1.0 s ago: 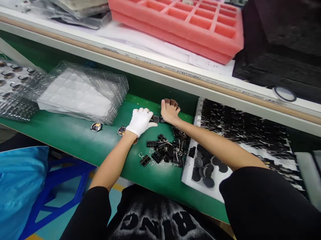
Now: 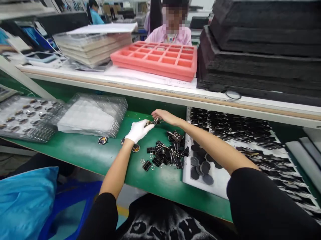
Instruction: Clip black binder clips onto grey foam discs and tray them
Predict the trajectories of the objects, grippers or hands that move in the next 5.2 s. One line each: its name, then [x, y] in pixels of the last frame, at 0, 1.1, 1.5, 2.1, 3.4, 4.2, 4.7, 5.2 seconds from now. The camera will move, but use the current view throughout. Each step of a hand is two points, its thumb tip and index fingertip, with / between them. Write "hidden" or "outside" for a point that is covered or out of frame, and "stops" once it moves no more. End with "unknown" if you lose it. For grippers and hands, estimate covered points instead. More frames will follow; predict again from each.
watch case with grey foam disc: [152, 123] [280, 191] hidden hidden hidden hidden hidden hidden
black binder clip: [157, 121] [289, 193] hidden hidden hidden hidden hidden hidden
round watch case: hidden hidden [139, 147] [144, 146] [157, 129] stops
grey foam disc: hidden hidden hidden [208, 164] [161, 131] [155, 126] stops
left hand: [153, 123]/[151, 125] [163, 133]/[164, 138] [136, 139]/[135, 131] [145, 148]/[139, 144] [157, 132]/[152, 129] [160, 128]/[153, 126] [160, 126]/[153, 124] [158, 130]/[153, 126]
right hand: [153, 113]/[152, 116] [268, 188]/[265, 183] [236, 181]/[228, 174] [205, 168]/[199, 160] [161, 132]/[162, 128] [158, 127]/[161, 125] [166, 132]/[167, 129] [167, 129]/[167, 130]

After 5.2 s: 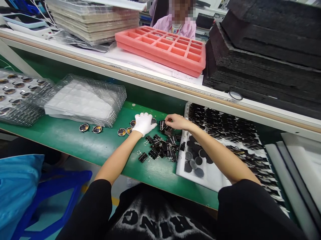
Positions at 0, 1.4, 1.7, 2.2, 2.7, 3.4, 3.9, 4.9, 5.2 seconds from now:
black binder clip: [162, 125] [179, 123] [180, 125] [191, 128] [195, 142] [197, 140] [187, 139] [158, 122] [159, 122]
left hand: [156, 124]/[151, 120] [169, 126]/[171, 125] [173, 131]/[174, 127] [183, 131]/[182, 125] [190, 139]/[192, 131] [188, 137]/[189, 132] [177, 141]/[182, 136] [153, 124]/[151, 110] [152, 126]/[151, 110]
right hand: [166, 124]/[165, 124] [183, 121]/[178, 121] [184, 124]/[180, 124] [194, 129]/[190, 125] [198, 147]/[197, 141] [209, 138]/[200, 137] [189, 137]/[187, 136] [157, 122]/[158, 120] [156, 104]/[156, 107]

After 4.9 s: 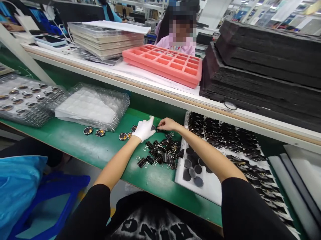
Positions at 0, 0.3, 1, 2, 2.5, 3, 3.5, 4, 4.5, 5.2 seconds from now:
round watch case: [152, 128] [151, 129] [155, 130] [152, 130] [154, 128] [155, 130] [158, 129] [170, 139] [261, 186] [253, 199]
grey foam disc: [152, 127] [151, 128] [155, 129] [152, 129] [154, 128] [155, 129] [158, 128] [170, 138] [261, 185] [253, 198]
black binder clip: [158, 129] [160, 128] [160, 130] [149, 128] [150, 127] [151, 129] [155, 128] [165, 137] [245, 179] [240, 194]
black binder clip: hidden hidden hidden [170, 134] [161, 129] [162, 130] [161, 128] [174, 139] [270, 189] [261, 203]
left hand: [153, 131]/[152, 117] [152, 132]/[152, 117] [155, 132]/[155, 117] [153, 133]/[156, 120] [152, 132]/[151, 122] [153, 133]/[150, 127] [157, 132]/[153, 127] [164, 126]/[158, 138] [177, 142]/[177, 139] [212, 170]/[211, 154]
right hand: [157, 129]/[159, 127] [157, 111]/[157, 114] [162, 112]/[161, 116] [169, 133]/[172, 131] [161, 122]/[164, 123] [163, 116]/[163, 117] [163, 114]/[162, 116] [171, 140]/[169, 137] [258, 186]/[253, 178] [248, 189]/[245, 178]

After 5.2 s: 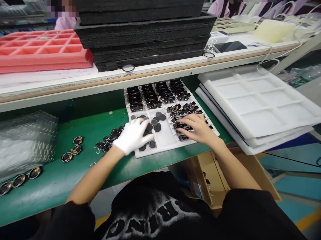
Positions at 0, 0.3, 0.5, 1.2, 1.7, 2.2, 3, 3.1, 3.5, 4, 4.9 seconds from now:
bunch of grey foam discs: [147, 127] [150, 126] [151, 126] [110, 110] [103, 143] [99, 143] stops
bunch of dark foam discs: [159, 119] [158, 124] [158, 125] [160, 133] [160, 131] [162, 132] hidden hidden hidden [155, 134] [155, 134]
round watch case: [78, 141] [78, 141] [78, 141] [78, 141] [78, 141] [79, 142] [97, 129] stops
grey foam disc: hidden hidden hidden hidden hidden [159, 130] [97, 128] [97, 128] stops
left hand: [153, 133]/[149, 120] [157, 128]/[152, 119] [156, 127]/[152, 123] [112, 112]/[113, 109] [101, 129]/[107, 131] [85, 143]/[77, 137] [99, 133]/[94, 120] [99, 133]/[94, 119] [100, 133]/[94, 119] [101, 133]/[97, 123] [100, 133]/[96, 128]
right hand: [179, 129]/[176, 122] [159, 134]/[151, 119] [158, 133]/[153, 123] [157, 129]/[155, 128] [158, 133]/[156, 131] [158, 133]/[156, 130] [96, 128]/[98, 124] [97, 127]/[98, 125] [103, 127]/[99, 132] [109, 131]/[110, 129] [102, 125]/[106, 124]

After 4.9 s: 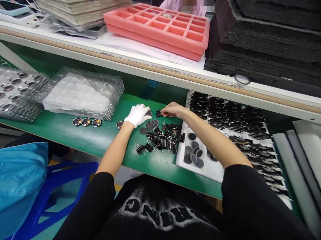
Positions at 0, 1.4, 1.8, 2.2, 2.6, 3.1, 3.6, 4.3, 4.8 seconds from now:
round watch case: [148, 113] [153, 114] [150, 115] [152, 112] [151, 113] [152, 113] [155, 114] [213, 131] [220, 131]
grey foam disc: [148, 113] [153, 114] [150, 114] [152, 111] [151, 112] [152, 113] [155, 113] [212, 130] [220, 130]
black binder clip: [160, 113] [158, 115] [153, 112] [148, 110] [147, 112] [148, 113] [152, 113] [206, 129] [215, 129]
black binder clip: hidden hidden hidden [164, 120] [159, 114] [159, 115] [159, 115] [219, 131] [224, 132]
left hand: [151, 117]/[149, 110] [155, 119]/[153, 112] [154, 118]/[149, 107] [150, 119]/[149, 108] [150, 116]/[148, 110] [150, 116]/[151, 109] [153, 117]/[155, 110] [204, 133]/[199, 124] [216, 131]/[212, 126]
right hand: [158, 112]/[162, 113] [159, 97]/[158, 100] [162, 109]/[157, 108] [163, 118]/[161, 119] [158, 109]/[159, 107] [162, 98]/[162, 99] [164, 97]/[163, 99] [233, 135]/[227, 124] [217, 141]/[214, 136]

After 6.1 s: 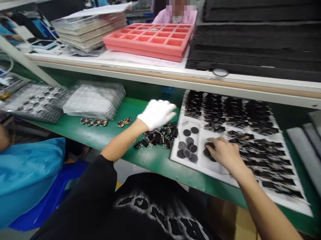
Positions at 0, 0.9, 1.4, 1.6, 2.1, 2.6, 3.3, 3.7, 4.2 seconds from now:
round watch case: [128, 121] [144, 114] [145, 113] [146, 114] [145, 114] [149, 114] [145, 114] stops
grey foam disc: [210, 145] [146, 113] [146, 113] [146, 114] [146, 114] [149, 114] [145, 114] stops
black binder clip: hidden hidden [165, 124] [166, 122] [154, 113] [156, 115] [146, 113] [143, 112] [142, 114]
black binder clip: hidden hidden hidden hidden hidden hidden hidden [164, 115] [152, 111]
left hand: [173, 116]/[171, 111] [148, 118]/[143, 114] [146, 118]/[146, 116] [147, 118]/[146, 112] [147, 117]/[145, 110] [150, 117]/[149, 110] [148, 117]/[145, 106] [146, 118]/[145, 108] [146, 118]/[145, 112]
right hand: [209, 144]/[207, 142] [146, 114]/[150, 112] [163, 124]/[168, 121] [166, 124]/[168, 123] [153, 108]/[154, 107] [159, 99]/[160, 100] [163, 124]/[162, 122] [163, 111]/[161, 114] [156, 110]/[154, 113]

